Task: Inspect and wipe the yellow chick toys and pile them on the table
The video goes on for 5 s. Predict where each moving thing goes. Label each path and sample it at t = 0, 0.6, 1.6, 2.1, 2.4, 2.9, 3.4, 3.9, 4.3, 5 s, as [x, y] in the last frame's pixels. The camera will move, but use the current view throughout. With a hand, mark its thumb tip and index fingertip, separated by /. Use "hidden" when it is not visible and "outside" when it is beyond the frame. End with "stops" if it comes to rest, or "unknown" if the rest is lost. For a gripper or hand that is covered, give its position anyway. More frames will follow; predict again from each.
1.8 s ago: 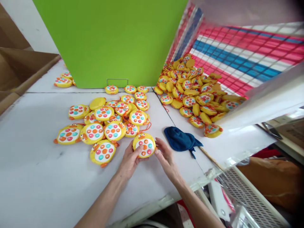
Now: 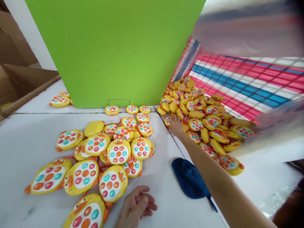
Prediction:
yellow chick toy: [169, 122] [163, 181] [157, 203] [156, 202] [159, 202] [155, 193] [111, 121] stops
yellow chick toy: [231, 165] [231, 165] [231, 165] [231, 165] [231, 165] [231, 165] [231, 165] [199, 174] [163, 184] [155, 206]
left hand: [147, 194]/[149, 191] [142, 190]/[149, 188] [160, 212]/[152, 185] [154, 205]/[155, 188] [165, 224]/[158, 191] [150, 201]/[149, 188] [148, 196]/[143, 184] [152, 200]/[145, 188] [148, 198]/[146, 186] [166, 227]/[155, 197]
right hand: [170, 127]/[169, 117] [165, 186]/[160, 170] [164, 219]/[161, 188] [171, 206]/[162, 187] [171, 205]/[162, 188] [160, 191]/[156, 184] [180, 150]/[182, 139] unknown

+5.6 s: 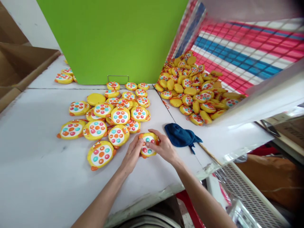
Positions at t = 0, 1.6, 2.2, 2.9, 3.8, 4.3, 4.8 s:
yellow chick toy: [149, 144] [147, 142] [144, 143] [125, 103] stops
yellow chick toy: hidden hidden hidden hidden [198, 118] [156, 128] [148, 141]
right hand: [147, 142]/[148, 131] [157, 139]/[153, 134] [154, 142]/[151, 136] [143, 104]/[142, 100] [197, 105]/[199, 104] [167, 122]/[163, 119] [152, 141]/[152, 130]

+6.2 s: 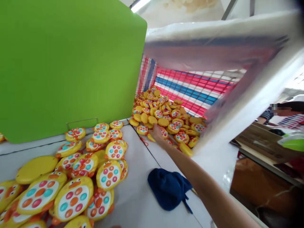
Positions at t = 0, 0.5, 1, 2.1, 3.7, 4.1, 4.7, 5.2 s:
yellow chick toy: hidden [156, 115] outside outside outside outside outside outside
dark blue cloth: [169, 188] [169, 188] [169, 188] [116, 217] outside outside [176, 192] [176, 192]
right hand: [150, 130]/[152, 124] [151, 121]/[152, 118] outside/[124, 205] outside/[113, 212] outside/[115, 209] outside/[105, 218] outside [130, 217]/[125, 227]

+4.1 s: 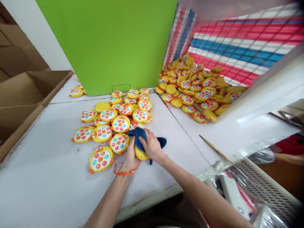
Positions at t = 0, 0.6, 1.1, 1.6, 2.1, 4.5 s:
yellow chick toy: [142, 149] [144, 138] [147, 140] [146, 142] [145, 141] [119, 110]
yellow chick toy: [177, 103] [177, 103] [177, 103] [177, 103] [177, 103] [166, 107]
dark blue cloth: [140, 136] [189, 130] stops
left hand: [138, 137]/[144, 135] [134, 134]/[144, 135] [150, 142]/[144, 136] [143, 137]/[142, 136] [141, 136]/[142, 134] [148, 142]/[150, 141]
right hand: [139, 139]/[139, 132] [148, 141]/[144, 134] [154, 131]/[150, 139] [153, 135]/[147, 134] [151, 141]/[148, 133] [170, 110]/[167, 103]

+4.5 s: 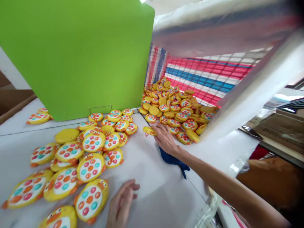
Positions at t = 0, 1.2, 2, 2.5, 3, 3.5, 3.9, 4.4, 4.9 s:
yellow chick toy: [150, 131] [123, 202] [136, 176] [135, 186] [135, 185] [135, 188] [136, 186] [132, 197] [140, 158]
dark blue cloth: [172, 158] [115, 185] [166, 162] stops
left hand: [130, 186]/[133, 181] [112, 186]/[121, 183] [117, 182]/[127, 181] [136, 197]/[127, 177] [130, 188]/[129, 179] [139, 197]/[129, 177] [129, 187]/[128, 177] [134, 191]/[131, 186] [130, 187]/[125, 177]
right hand: [155, 135]/[151, 128] [121, 189]/[116, 176] [141, 182]/[136, 176] [143, 176]/[137, 177] [143, 181]/[137, 173] [140, 181]/[136, 175] [146, 185]/[139, 176] [137, 197]/[134, 186] [147, 161]/[145, 157]

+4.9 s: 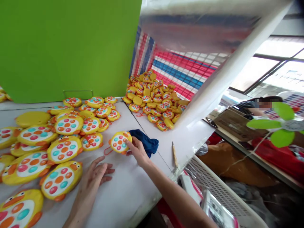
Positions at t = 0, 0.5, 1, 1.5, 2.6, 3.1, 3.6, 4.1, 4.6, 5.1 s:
yellow chick toy: [121, 142] [117, 128] stops
yellow chick toy: [169, 124] [168, 123] [128, 166] [122, 168] [113, 170] [93, 165] [101, 164] [106, 176] [121, 173] [110, 172]
dark blue cloth: [146, 142] [146, 142] [146, 142] [146, 142] [143, 145] [139, 151] [141, 152] [110, 162] [116, 154] [115, 160]
left hand: [108, 163]/[105, 157] [114, 165]/[112, 162] [121, 174]/[118, 158] [121, 172]/[121, 163] [116, 172]/[114, 164] [91, 160]/[88, 158] [102, 172]/[99, 159] [113, 176]/[113, 175] [120, 176]/[120, 164] [119, 173]/[116, 163]
right hand: [126, 141]/[125, 140] [169, 125]/[169, 119] [134, 167]/[128, 159] [123, 171]/[123, 164] [148, 140]/[148, 134] [147, 148]/[147, 143] [140, 141]/[141, 138] [117, 157]/[117, 153] [117, 147]/[117, 145] [113, 150]/[111, 153]

